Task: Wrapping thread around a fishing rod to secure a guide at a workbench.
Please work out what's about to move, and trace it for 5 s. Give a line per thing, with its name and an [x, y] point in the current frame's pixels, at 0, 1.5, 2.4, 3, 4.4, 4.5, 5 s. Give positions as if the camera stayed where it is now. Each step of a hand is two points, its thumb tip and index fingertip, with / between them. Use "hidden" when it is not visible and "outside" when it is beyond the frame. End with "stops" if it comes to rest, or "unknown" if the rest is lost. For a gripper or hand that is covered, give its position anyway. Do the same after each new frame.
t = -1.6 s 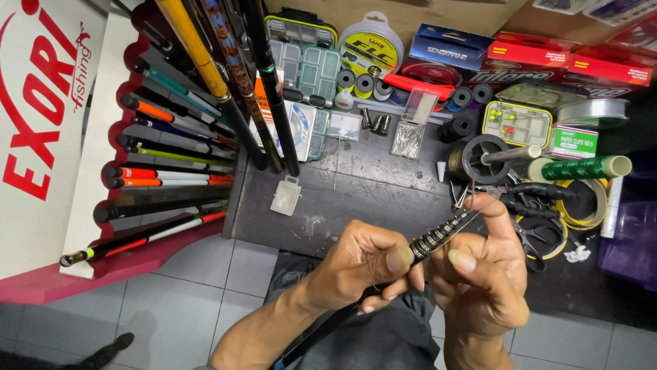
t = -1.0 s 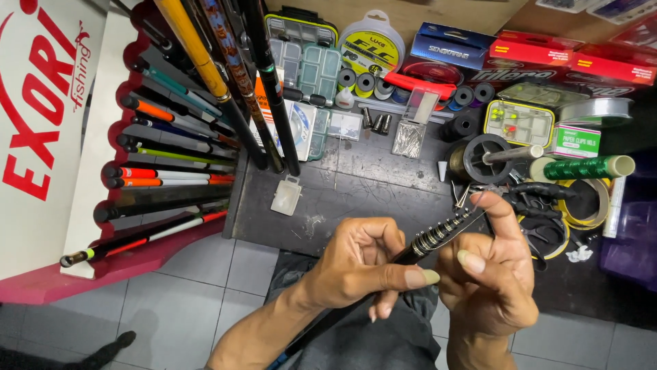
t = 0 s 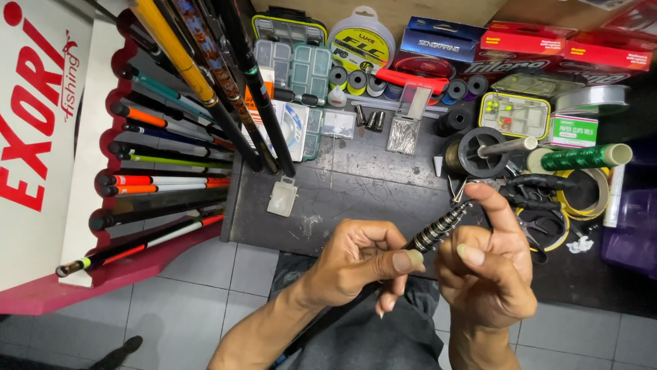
black telescopic fishing rod: [391, 267] [396, 270] [402, 265] [402, 268] [365, 237] [367, 241] [385, 249]
left hand: [412, 260]/[409, 271] [418, 256]/[427, 270] [428, 267]/[432, 266] [439, 268]/[423, 280] [392, 231]/[352, 254] [397, 234]/[356, 256] [416, 243]/[381, 262]
right hand: [471, 252]/[469, 188] [471, 251]/[473, 196] [473, 253]/[485, 219] [471, 254]/[486, 226] [477, 224]/[480, 220] [464, 212]/[468, 205] [450, 199]/[458, 200]

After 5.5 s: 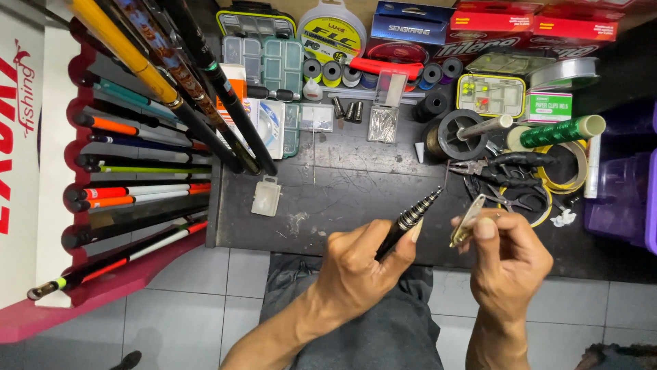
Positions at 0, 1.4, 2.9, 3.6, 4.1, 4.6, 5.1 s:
black telescopic fishing rod: [385, 247] [390, 248] [360, 240] [357, 252] [262, 251] [231, 258] [252, 261]
metal nail clipper: [467, 221] [430, 262] [435, 211] [426, 216] [420, 219] stops
left hand: [412, 237]/[391, 244] [419, 242]/[388, 257] [388, 228]/[375, 237] [388, 242]/[371, 258] [279, 213]/[291, 243] [236, 203]/[260, 236] [268, 211]/[284, 244]
right hand: [481, 220]/[478, 224] [427, 281]/[476, 274] [427, 214]/[444, 193] [425, 244]/[381, 189] [543, 262]/[530, 265] [600, 295]/[595, 293] [565, 298]/[572, 301]

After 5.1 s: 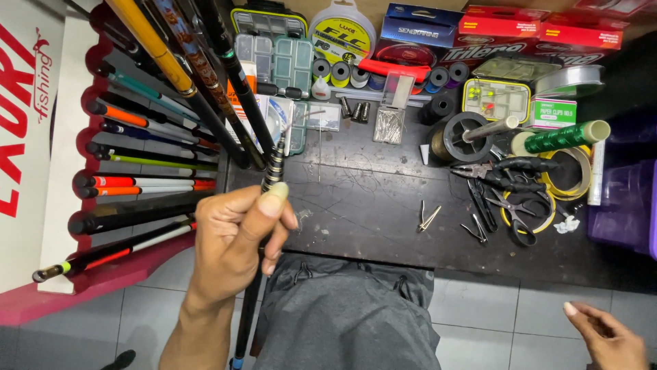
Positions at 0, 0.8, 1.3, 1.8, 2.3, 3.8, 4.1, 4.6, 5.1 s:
black telescopic fishing rod: [261, 245] [358, 253] [358, 245] [352, 244] [361, 240] [370, 246] stops
left hand: [279, 195]/[293, 231] [396, 228]/[394, 257] [393, 247]/[388, 242] [385, 238]/[370, 245] [383, 238]/[394, 236] [398, 246]/[385, 243] [389, 225]/[416, 244] [389, 228]/[413, 241] [397, 236]/[397, 246]
right hand: [567, 305]/[575, 309] [428, 243]/[395, 207] [467, 235]/[464, 242] [475, 228]/[473, 235] [471, 227]/[467, 230] [482, 227]/[477, 233] [485, 227]/[480, 233] stops

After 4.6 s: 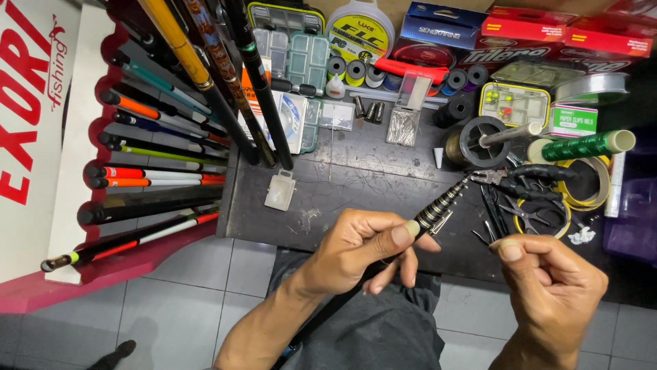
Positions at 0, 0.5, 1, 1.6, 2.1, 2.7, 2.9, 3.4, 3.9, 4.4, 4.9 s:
black telescopic fishing rod: [386, 259] [389, 256] [393, 254] [388, 255] [395, 265] [396, 260] [399, 258] [399, 267] [399, 262] [402, 262] [404, 263]
left hand: [409, 235]/[432, 250] [417, 244]/[415, 254] [424, 255]/[428, 249] [423, 252]/[405, 238] [416, 241]/[433, 260] [418, 244]/[439, 259] [424, 265]/[423, 252] [421, 251]/[440, 265] [424, 252]/[423, 267] [430, 264]/[413, 262] [436, 272]/[420, 258]
right hand: [506, 240]/[500, 243] [507, 241]/[502, 245] [513, 247]/[508, 250] [522, 259]/[518, 260] [519, 250]/[513, 252] [523, 252]/[518, 254] [522, 252]/[517, 255] [517, 254]/[510, 256] [518, 253]/[511, 254] [514, 254]/[507, 255] [510, 255]/[505, 256]

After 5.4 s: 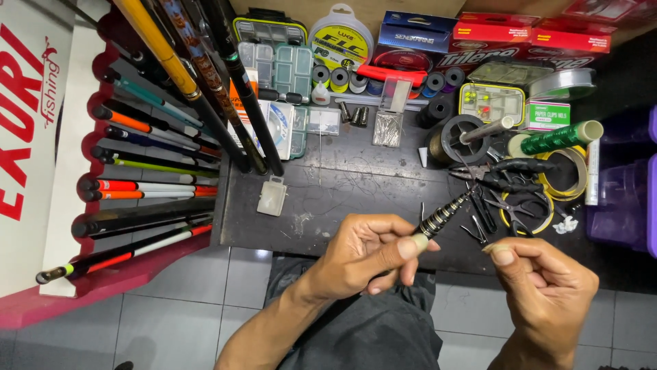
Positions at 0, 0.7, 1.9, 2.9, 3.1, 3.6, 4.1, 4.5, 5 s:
left hand: [417, 250]/[431, 252] [422, 262]/[397, 247] [408, 248]/[427, 261] [419, 257]/[425, 247] [424, 259]/[404, 253] [425, 270]/[411, 248] [415, 245]/[431, 255] [427, 259]/[406, 254] [423, 250]/[435, 262]
right hand: [497, 246]/[493, 247] [505, 253]/[500, 253] [494, 247]/[491, 248] [483, 243]/[480, 243] [485, 243]/[481, 242] [488, 244]/[484, 245] [483, 245]/[479, 246] stops

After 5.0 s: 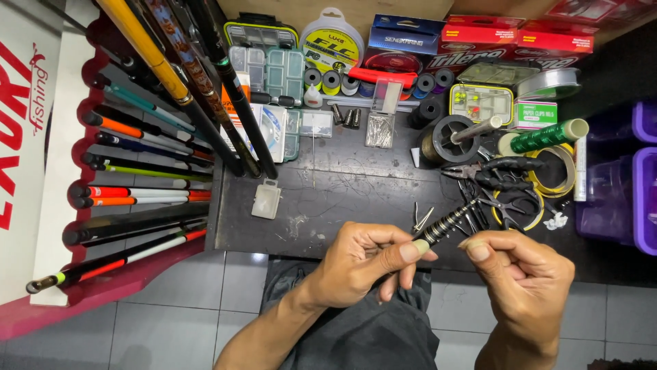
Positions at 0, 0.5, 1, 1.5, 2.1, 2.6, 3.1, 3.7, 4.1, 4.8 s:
left hand: [416, 249]/[429, 261] [426, 266]/[410, 253] [422, 263]/[404, 254] [412, 253]/[410, 261] [416, 257]/[420, 250] [413, 252]/[405, 236] [411, 247]/[423, 253] [421, 267]/[406, 258] [419, 264]/[410, 259] [417, 261]/[417, 261]
right hand: [473, 244]/[470, 246] [469, 246]/[468, 249] [472, 251]/[468, 251] [475, 250]/[470, 248] [476, 254]/[473, 252] [481, 257]/[479, 256] [475, 252]/[472, 252] [471, 255]/[468, 253] stops

